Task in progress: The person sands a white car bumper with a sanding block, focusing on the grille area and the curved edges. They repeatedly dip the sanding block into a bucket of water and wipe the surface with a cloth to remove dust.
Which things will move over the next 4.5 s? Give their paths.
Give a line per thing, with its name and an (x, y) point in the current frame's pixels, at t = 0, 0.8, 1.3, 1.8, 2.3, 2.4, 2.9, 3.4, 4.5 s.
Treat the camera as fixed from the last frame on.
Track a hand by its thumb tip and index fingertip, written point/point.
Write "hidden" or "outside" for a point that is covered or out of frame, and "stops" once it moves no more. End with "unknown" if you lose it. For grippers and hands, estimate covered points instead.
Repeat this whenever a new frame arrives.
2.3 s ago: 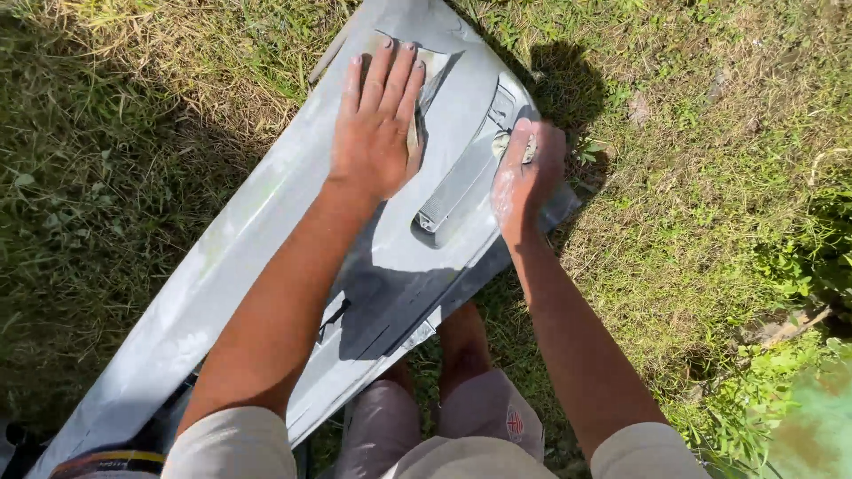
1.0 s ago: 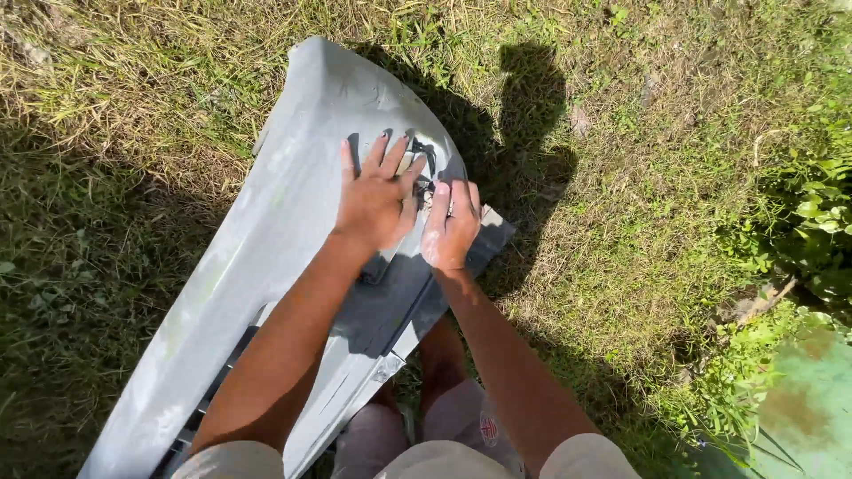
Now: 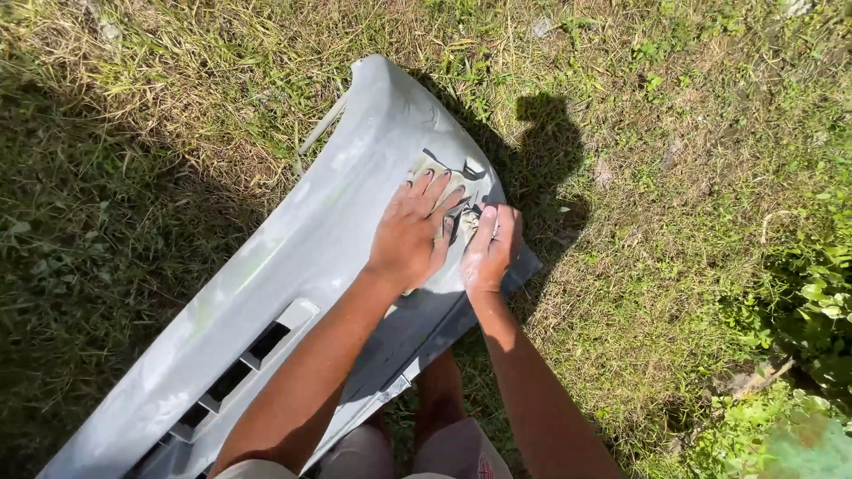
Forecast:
sandpaper sheet: (437, 194) (405, 143) (388, 129) (375, 186) (382, 159) (356, 221) (379, 210) (330, 314) outside
small crumpled cloth: (478, 222) (474, 225) (469, 211) (478, 228) (477, 205) (483, 222) (482, 222) (485, 204) hidden
left hand: (449, 215)/(459, 185) (427, 178)/(422, 136) (417, 180)/(417, 135) (387, 216)/(395, 171) (392, 212)/(400, 167) (363, 243)/(376, 200) (386, 244)/(391, 198) (343, 351)/(339, 306) outside
right hand: (491, 207)/(482, 206) (490, 210)/(494, 210) (492, 208)/(481, 210) (489, 208)/(485, 202) (493, 202)/(487, 198) (496, 200)/(490, 197) (484, 202)/(485, 205) (480, 195)/(486, 204) outside

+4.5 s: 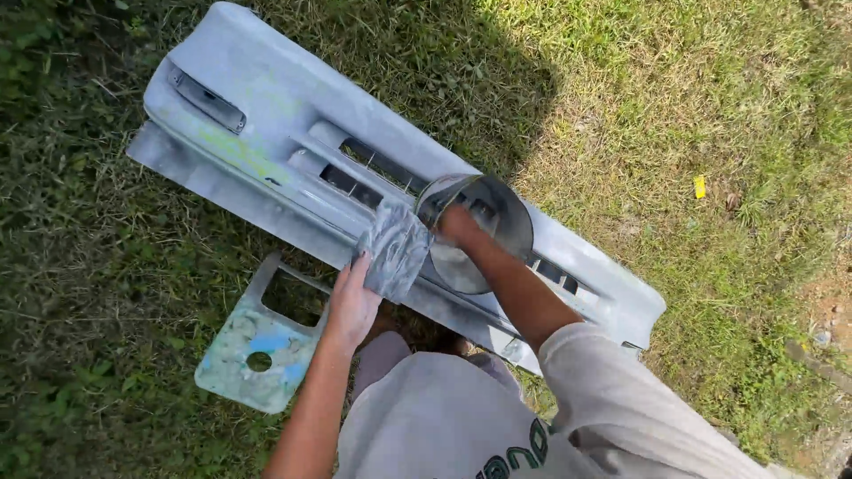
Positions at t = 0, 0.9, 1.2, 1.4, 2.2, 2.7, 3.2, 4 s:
sandpaper sheet: (395, 249) (438, 259) (488, 232) (480, 233) (445, 247) (444, 242) (428, 243) (673, 314)
small crumpled cloth: hidden (502, 245) (498, 263) (490, 259) (472, 249) (457, 251) (442, 253) (711, 342)
left hand: (365, 261)/(371, 260) (424, 255)/(429, 243) (483, 249)/(484, 236) (468, 240)/(493, 240) (428, 245)/(440, 240) (438, 266)/(433, 248) (417, 266)/(410, 246) (662, 326)/(669, 307)
right hand: (429, 229)/(431, 228) (502, 230)/(495, 231) (488, 249)/(506, 239) (495, 238)/(496, 211) (462, 240)/(466, 242) (438, 246)/(439, 245) (439, 247)/(437, 245) (695, 329)/(703, 342)

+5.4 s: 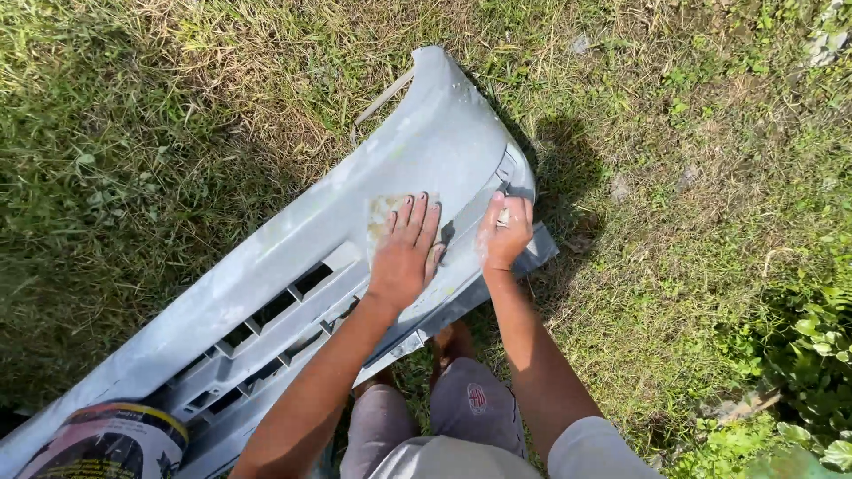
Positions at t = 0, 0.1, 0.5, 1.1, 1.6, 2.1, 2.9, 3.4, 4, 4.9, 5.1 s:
sandpaper sheet: (401, 228) (401, 242) (476, 145) (470, 161) (469, 152) (481, 139) (484, 142) (482, 123) (483, 125) (408, 219) (418, 161)
small crumpled cloth: (503, 216) (503, 223) (509, 221) (510, 214) (503, 215) (505, 215) (516, 205) (516, 207) (516, 200) (508, 209) (503, 208)
left hand: (442, 248)/(439, 204) (423, 275)/(427, 227) (494, 184)/(505, 159) (476, 207)/(490, 177) (483, 196)/(495, 165) (509, 167)/(507, 149) (494, 175)/(508, 156) (508, 149)/(500, 139) (499, 171)/(504, 148) (420, 248)/(442, 221) (429, 201)/(441, 171)
right hand: (499, 195)/(496, 212) (500, 194)/(497, 212) (516, 201)/(507, 214) stops

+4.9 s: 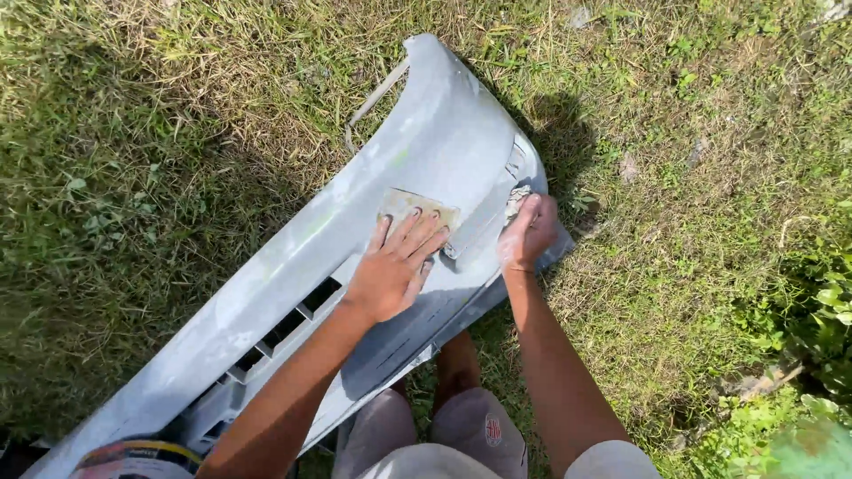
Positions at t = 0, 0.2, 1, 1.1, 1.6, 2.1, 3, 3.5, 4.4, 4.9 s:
sandpaper sheet: (415, 226) (420, 162) (409, 149) (351, 216) (392, 157) (424, 118) (309, 230) (263, 259) (332, 182) (272, 260)
left hand: (431, 256)/(452, 225) (436, 204)/(446, 170) (425, 200)/(434, 157) (378, 243)/(390, 202) (411, 210)/(420, 165) (450, 144)/(451, 102) (342, 246)/(347, 202) (302, 276)/(293, 232) (359, 211)/(354, 166) (359, 280)/(318, 214)

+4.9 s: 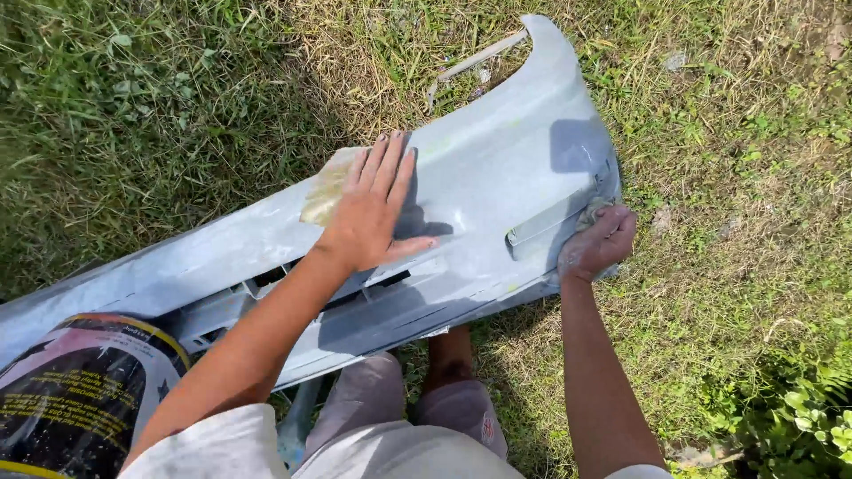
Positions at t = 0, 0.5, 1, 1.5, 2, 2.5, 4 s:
sandpaper sheet: (345, 188) (463, 129) (226, 245) (234, 240) (310, 214) (391, 177) (356, 209)
small crumpled cloth: (596, 214) (591, 226) (508, 164) (437, 171) (544, 197) (563, 175) (569, 157)
left hand: (422, 238)/(407, 157) (481, 158)/(475, 107) (244, 260)/(241, 223) (268, 248)/(260, 211) (322, 234)/(329, 195) (386, 216)/(405, 167) (350, 246)/(384, 208)
right hand: (614, 209)/(588, 224) (606, 208)/(585, 225) (501, 158)/(508, 155) (415, 163)/(413, 146) (527, 183)/(532, 179) (548, 149)/(549, 166) (551, 130)/(558, 148)

